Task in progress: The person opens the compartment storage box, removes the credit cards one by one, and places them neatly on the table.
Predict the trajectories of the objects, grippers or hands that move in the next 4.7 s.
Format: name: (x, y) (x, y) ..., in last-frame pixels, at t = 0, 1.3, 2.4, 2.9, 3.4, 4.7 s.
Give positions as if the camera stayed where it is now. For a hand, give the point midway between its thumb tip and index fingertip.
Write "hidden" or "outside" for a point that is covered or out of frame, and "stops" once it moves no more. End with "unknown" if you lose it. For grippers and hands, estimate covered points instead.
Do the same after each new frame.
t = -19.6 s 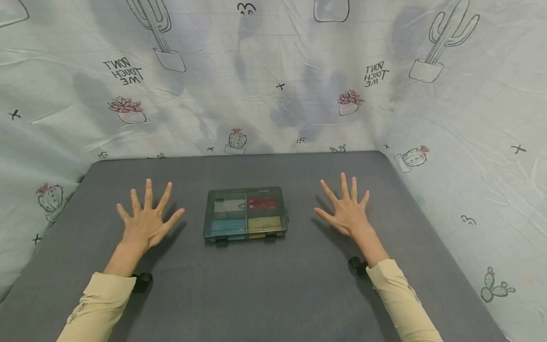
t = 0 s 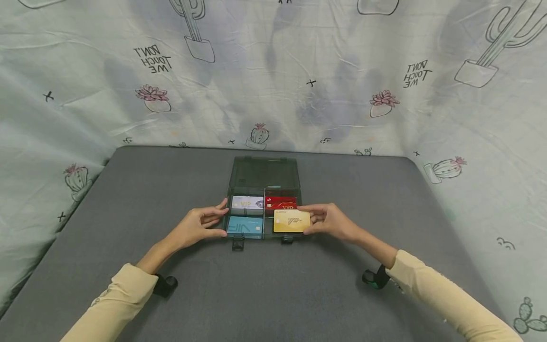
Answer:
yellow credit card: (291, 221) (333, 206) (338, 189) (335, 182) (333, 173) (325, 171)
right hand: (298, 222) (339, 207) (344, 192) (342, 185) (341, 175) (333, 170)

